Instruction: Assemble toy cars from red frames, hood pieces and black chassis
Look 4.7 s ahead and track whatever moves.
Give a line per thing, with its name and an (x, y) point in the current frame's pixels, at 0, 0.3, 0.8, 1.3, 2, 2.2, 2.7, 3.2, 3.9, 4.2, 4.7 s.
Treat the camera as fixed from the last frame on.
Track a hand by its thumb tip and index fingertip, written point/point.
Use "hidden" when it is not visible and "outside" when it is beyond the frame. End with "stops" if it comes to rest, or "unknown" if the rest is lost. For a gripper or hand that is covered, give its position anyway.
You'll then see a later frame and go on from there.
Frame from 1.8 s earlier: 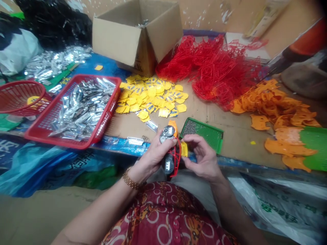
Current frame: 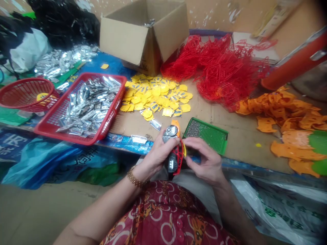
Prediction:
toy car with red frame and orange hood: (175, 150) (173, 150) (172, 149) (168, 146) (175, 150) (177, 149) (177, 151) (178, 151) (178, 151) (177, 151) (174, 149)
yellow roof piece: (184, 149) (183, 148) (180, 147) (175, 149) (190, 148) (190, 148) (189, 151) (189, 152) (188, 152) (187, 152) (184, 149)
left hand: (181, 138)/(175, 135) (180, 138)/(175, 135) (177, 137)/(172, 135) (176, 140)/(172, 131) (180, 141)/(177, 139) (184, 141)/(177, 139) (184, 141)/(177, 137) (185, 143)/(178, 136) (186, 143)/(179, 137) (184, 142)/(179, 138) (180, 140)/(175, 135)
right hand: (186, 155)/(182, 145) (186, 155)/(181, 143) (186, 159)/(181, 140) (181, 160)/(175, 140) (190, 157)/(191, 147) (190, 156)/(193, 147) (189, 158)/(189, 146) (190, 160)/(192, 145) (191, 160)/(190, 149) (189, 160)/(188, 149) (189, 162)/(184, 144)

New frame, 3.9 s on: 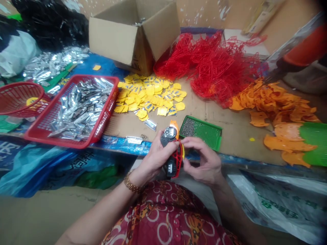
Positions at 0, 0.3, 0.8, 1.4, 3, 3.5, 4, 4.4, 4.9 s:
toy car with red frame and orange hood: (173, 150) (172, 150) (169, 148) (165, 144) (164, 149) (164, 141) (158, 142) stops
yellow roof piece: (182, 150) (182, 150) (178, 148) hidden (172, 164) (167, 153) (154, 155) stops
left hand: (180, 141)/(174, 136) (178, 141)/(173, 136) (174, 138)/(169, 134) (170, 137)/(164, 133) (167, 170)/(167, 133) (169, 156)/(167, 132) (158, 152)/(163, 133) (155, 151)/(160, 133) (156, 150)/(159, 128)
right hand: (186, 158)/(184, 147) (185, 158)/(182, 147) (184, 160)/(177, 143) (180, 166)/(172, 143) (174, 169)/(166, 145) (169, 159)/(176, 142) (161, 155)/(170, 138) (160, 155)/(170, 136) (163, 156)/(171, 139)

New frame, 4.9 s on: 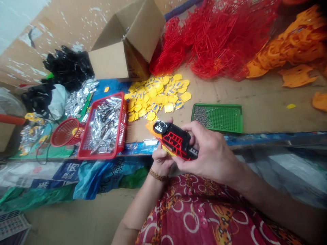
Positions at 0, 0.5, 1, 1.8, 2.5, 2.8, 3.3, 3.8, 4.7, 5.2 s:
toy car with red frame and orange hood: (172, 139) (173, 140) (179, 137) (178, 134) (184, 137) (179, 138) (172, 132) (174, 133) (178, 135) (175, 135)
yellow roof piece: (169, 151) (171, 151) (186, 146) (182, 140) (190, 144) (185, 144) (175, 139) (177, 139) (181, 139) (178, 138)
left hand: (171, 147)/(170, 125) (173, 151)/(170, 145) (188, 149)/(181, 133) (187, 141)/(180, 129) (189, 149)/(184, 127) (189, 143)/(181, 127) (175, 137)/(170, 126) unknown
right hand: (178, 151)/(180, 133) (180, 152)/(181, 131) (189, 151)/(190, 135) (187, 141)/(193, 140) (192, 145)/(198, 145) (193, 145)/(201, 147) outside outside outside (305, 43)/(324, 20)

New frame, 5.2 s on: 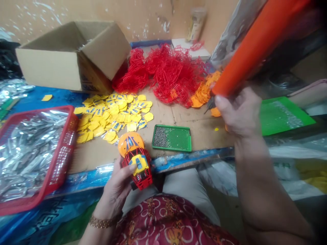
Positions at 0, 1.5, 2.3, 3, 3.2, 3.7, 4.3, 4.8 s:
toy car with red frame and orange hood: (135, 160) (122, 160) (121, 159) (121, 158) (120, 159) (119, 160) (121, 159) (124, 160)
yellow roof piece: (138, 164) (125, 163) (124, 162) (123, 161) (122, 161) (121, 163) (124, 162) (126, 162)
orange electric screwdriver: (255, 46) (239, 48) stops
small green screw tray: (172, 138) (163, 141) (162, 141) (161, 142) (162, 142) (167, 138) (170, 139) (183, 131)
left hand: (139, 164)/(138, 151) (125, 162)/(126, 151) (123, 162)/(124, 150) (123, 162)/(123, 150) (123, 163)/(124, 150) (122, 162)/(123, 149) (123, 163)/(123, 150) (125, 162)/(126, 149)
right hand: (214, 97)/(220, 86) (166, 152)/(167, 127) (163, 155)/(166, 128) (162, 154)/(165, 128) (164, 154)/(168, 127) (166, 153)/(170, 126) (171, 150)/(171, 126) (182, 146)/(184, 119)

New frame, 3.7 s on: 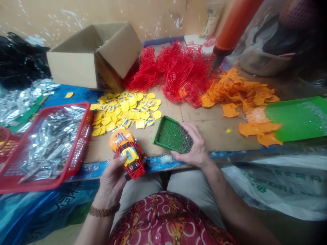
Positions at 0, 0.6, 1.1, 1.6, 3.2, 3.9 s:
toy car with red frame and orange hood: (127, 154) (129, 153) (131, 154) (133, 153) (135, 155) (140, 155)
yellow roof piece: (129, 157) (131, 156) (133, 156) (134, 155) (138, 157) (142, 157)
orange electric screwdriver: (235, 26) (235, 26) (235, 26) (235, 26) (251, 37) (241, 69)
small green screw tray: (174, 135) (176, 137) (190, 130) (181, 135) (184, 135) (184, 135)
left hand: (129, 156)/(132, 144) (130, 156)/(131, 145) (132, 156)/(134, 145) (134, 156)/(134, 144) (140, 157)/(139, 148) (142, 157)/(144, 148)
right hand: (172, 151)/(177, 124) (178, 149)/(178, 125) (189, 145)/(193, 118) (181, 150)/(184, 122) (239, 63)/(226, 52) (205, 97)/(220, 76)

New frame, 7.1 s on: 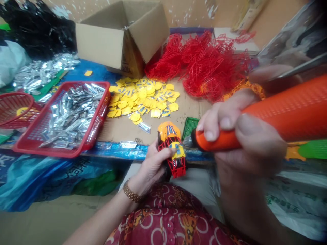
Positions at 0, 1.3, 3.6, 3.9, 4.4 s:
toy car with red frame and orange hood: (172, 149) (166, 145) (168, 146) (167, 144) (171, 147)
yellow roof piece: (177, 150) (168, 147) (172, 147) (170, 146) (174, 149)
orange electric screwdriver: (273, 117) (311, 90) outside outside outside
left hand: (179, 150)/(173, 137) (170, 146)/(166, 136) (174, 146)/(169, 134) (173, 146)/(167, 136) (176, 150)/(172, 135)
right hand: (226, 106)/(228, 125) (242, 100)/(254, 96) (241, 93)/(265, 83) (227, 118)/(252, 98) (247, 119)/(267, 102)

